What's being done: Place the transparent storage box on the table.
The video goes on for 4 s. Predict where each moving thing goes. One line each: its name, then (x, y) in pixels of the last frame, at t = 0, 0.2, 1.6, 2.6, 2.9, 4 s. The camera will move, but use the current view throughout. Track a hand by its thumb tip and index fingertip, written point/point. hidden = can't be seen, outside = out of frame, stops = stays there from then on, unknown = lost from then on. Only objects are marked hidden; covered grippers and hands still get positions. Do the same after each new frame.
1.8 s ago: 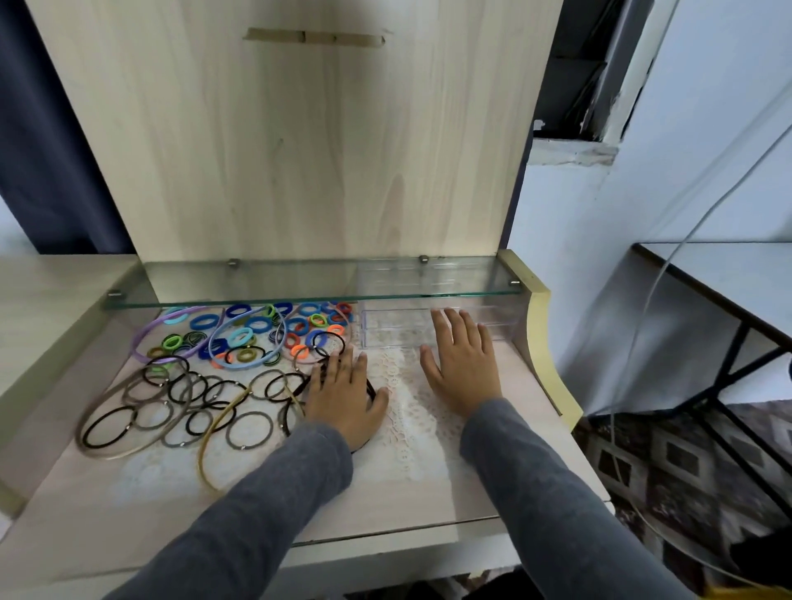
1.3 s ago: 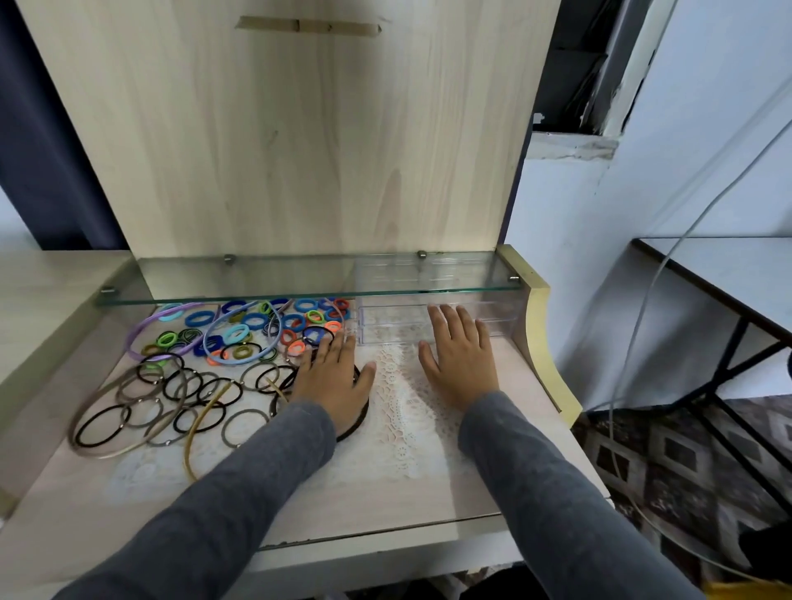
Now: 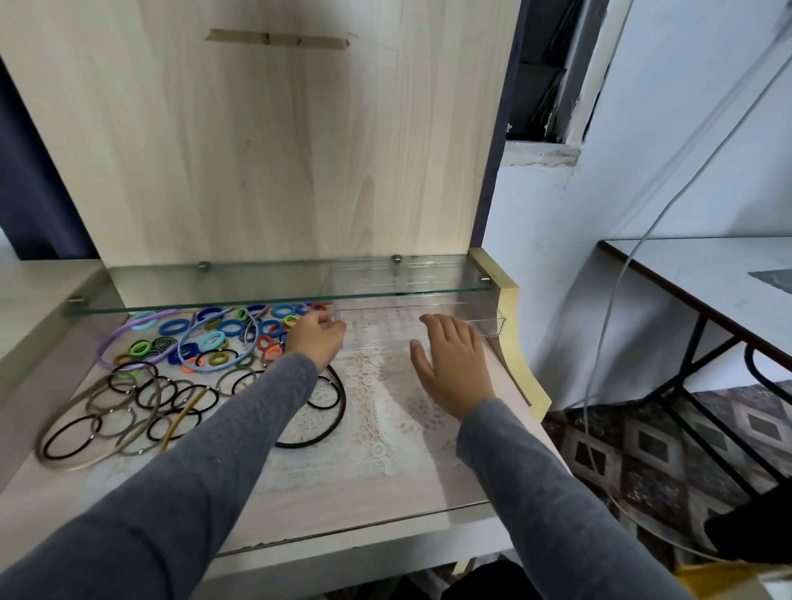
transparent storage box: (415, 324) (409, 322) (419, 343) (420, 376) stops
left hand: (342, 322)/(331, 314) (340, 317)/(336, 318) (344, 346)/(341, 338) (344, 375)/(340, 370) stops
right hand: (415, 340)/(421, 321) (453, 310)/(464, 300) (490, 337)/(506, 321) (487, 368)/(506, 353) (491, 368)/(508, 354) (494, 371)/(508, 357)

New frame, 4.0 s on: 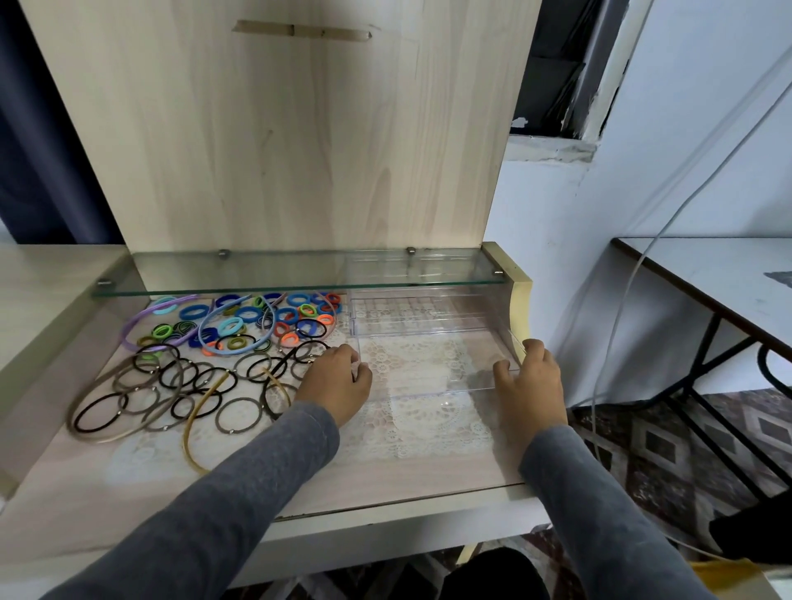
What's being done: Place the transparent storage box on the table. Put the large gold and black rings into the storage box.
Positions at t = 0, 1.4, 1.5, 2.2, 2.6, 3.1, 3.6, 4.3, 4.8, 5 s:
large gold ring headband: (234, 422) (234, 422) (234, 422) (225, 410) (238, 379) (233, 326) (222, 319) (241, 340) (247, 343) (251, 347)
large black ring headband: (307, 390) (307, 390) (307, 390) (307, 381) (308, 360) (307, 326) (300, 313) (275, 339) stops
left hand: (363, 359)/(357, 360) (255, 394)/(245, 363) (252, 391)/(245, 360) (243, 455)/(244, 451) (231, 391)/(238, 386) (221, 327)/(239, 314) (207, 279)/(220, 267) (249, 319)/(247, 290) (249, 317)/(253, 288) (252, 316)/(255, 289)
right hand: (506, 362)/(520, 349) (280, 409)/(281, 375) (283, 407)/(283, 375) (288, 417)/(287, 414) (298, 375)/(301, 379) (313, 317)/(303, 307) (290, 273)/(288, 274) (263, 300)/(279, 283) (254, 300)/(270, 286) (248, 300)/(265, 287)

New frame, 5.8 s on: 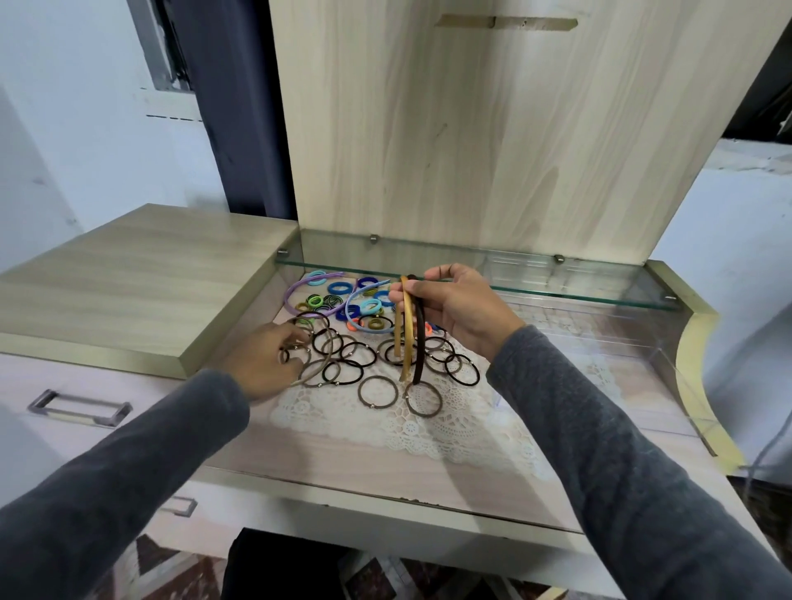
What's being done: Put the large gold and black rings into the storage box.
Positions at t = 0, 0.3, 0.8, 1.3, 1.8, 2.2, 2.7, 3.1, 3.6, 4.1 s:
large gold ring headband: (405, 328) (398, 328) (405, 329) (414, 328) (420, 330) (419, 328) (416, 318) (420, 316) (426, 322) (442, 329)
large black ring headband: (417, 328) (411, 329) (418, 330) (425, 329) (431, 331) (431, 330) (427, 319) (430, 317) (445, 323) (461, 331)
large tan ring headband: (290, 355) (281, 356) (289, 348) (297, 322) (304, 308) (310, 300) (366, 304) (401, 312) (428, 319) (446, 326)
left hand: (298, 360)/(309, 340) (294, 380)/(299, 367) (289, 373)/(293, 371) (295, 307)/(314, 305) (291, 296)/(316, 283) (288, 268)/(315, 249) (357, 270)/(375, 260) (401, 281)/(414, 259) (425, 287)/(437, 262) (434, 260)/(455, 265)
right hand: (408, 288)/(428, 272) (404, 290)/(423, 272) (411, 291)/(429, 273) (417, 290)/(437, 274) (425, 295)/(443, 277) (423, 293)/(442, 275) (422, 283)/(439, 265) (423, 278)/(443, 264) (428, 282)/(451, 270) (441, 295)/(466, 271)

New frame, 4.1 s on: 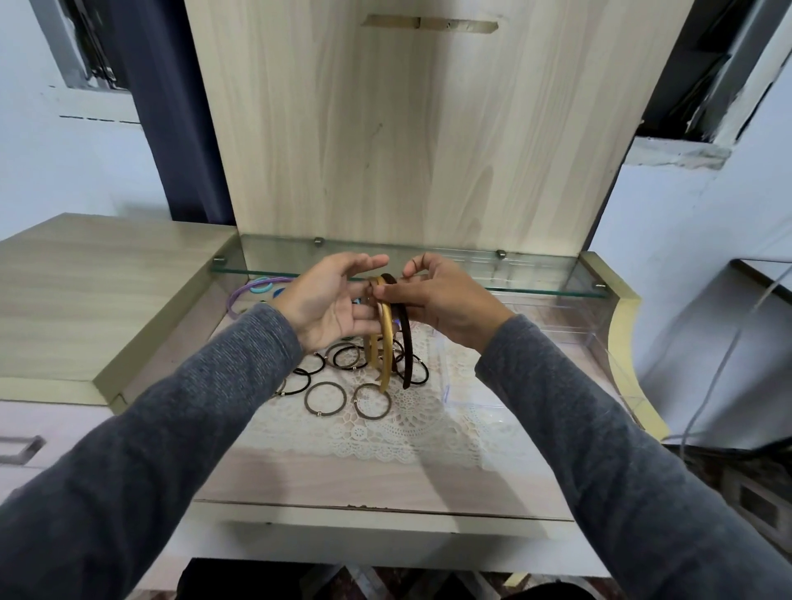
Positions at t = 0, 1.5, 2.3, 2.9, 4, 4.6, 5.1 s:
large gold ring headband: (382, 330) (523, 321) (528, 358) (524, 362) stops
large black ring headband: (401, 330) (530, 323) (535, 360) (531, 365) stops
large tan ring headband: (375, 328) (518, 319) (524, 358) stops
left hand: (370, 261)/(393, 265) (466, 312)/(482, 304) (487, 336)/(489, 324) (489, 336)/(487, 333) (477, 345)/(491, 341) (484, 344)/(494, 343) (483, 340)/(496, 336)
right hand: (378, 295)/(403, 270) (552, 302)/(554, 289) (558, 365)/(560, 349) (551, 360)/(551, 353) (554, 359)/(544, 350) (559, 361)/(546, 351) (557, 360)/(547, 344)

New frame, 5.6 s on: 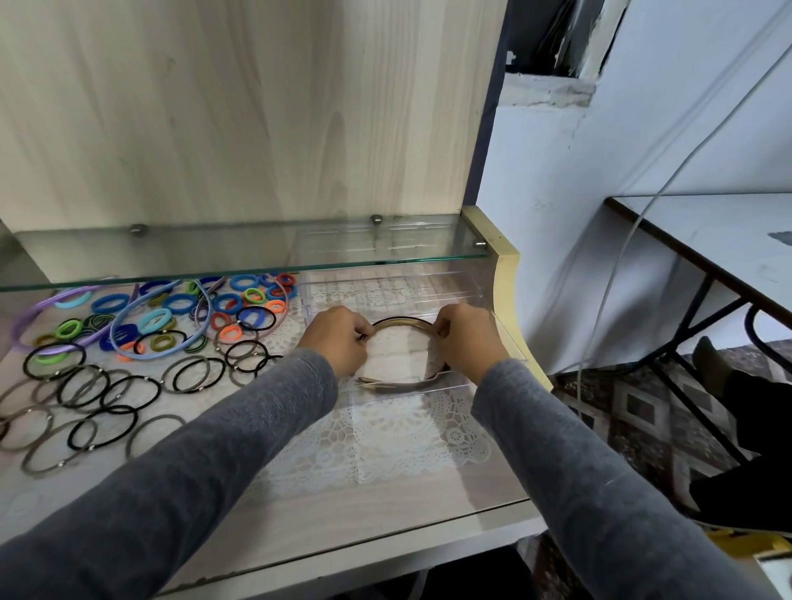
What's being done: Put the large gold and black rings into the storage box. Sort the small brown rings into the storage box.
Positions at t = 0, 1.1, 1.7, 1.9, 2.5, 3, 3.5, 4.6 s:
large gold ring headband: (401, 354) (402, 354) (430, 346) (443, 345) stops
large black ring headband: (402, 353) (403, 353) (431, 345) (443, 344) stops
large tan ring headband: (400, 353) (401, 354) (430, 349) (443, 347) stops
small brown ring: hidden (220, 424) (220, 424) (220, 424) (220, 424) (220, 424) (230, 426) (176, 436)
left hand: (354, 338)/(373, 327) (365, 339)/(375, 324) (353, 340)/(366, 325) (355, 339)/(369, 328) (353, 325)/(358, 304) (195, 388)/(213, 349) (105, 449)/(143, 421) (46, 451)/(80, 427)
right hand: (447, 336)/(432, 335) (404, 330)/(395, 326) (448, 324)/(453, 334) (458, 324)/(465, 337) (410, 323)/(420, 324) (266, 368)/(263, 361) (180, 454)/(206, 429) (179, 444)/(185, 437)

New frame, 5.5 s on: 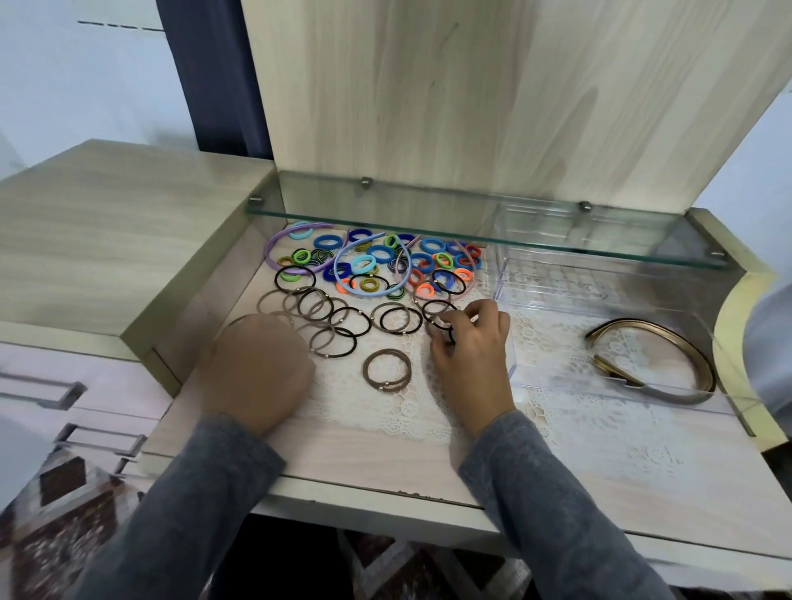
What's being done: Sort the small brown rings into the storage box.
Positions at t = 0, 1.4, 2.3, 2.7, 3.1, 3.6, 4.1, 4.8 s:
small dark ring: (441, 313) (393, 338) (385, 365) stops
small dark ring: (333, 341) (333, 341) (333, 341) (333, 341) (340, 339) (384, 351) (387, 362) (384, 364)
left hand: (305, 358)/(301, 355) (368, 377)/(373, 372) (306, 358)/(320, 341) (310, 358)/(313, 354) (318, 352)/(317, 347) (355, 362)/(360, 358) (360, 371)/(366, 367) (339, 344)/(336, 302)
right hand: (439, 330)/(446, 320) (406, 353)/(406, 349) (398, 373)/(395, 370) (446, 352)/(430, 335) (443, 353)/(431, 335) (443, 358)/(431, 341) (438, 356)/(428, 341) (405, 395)/(399, 371)

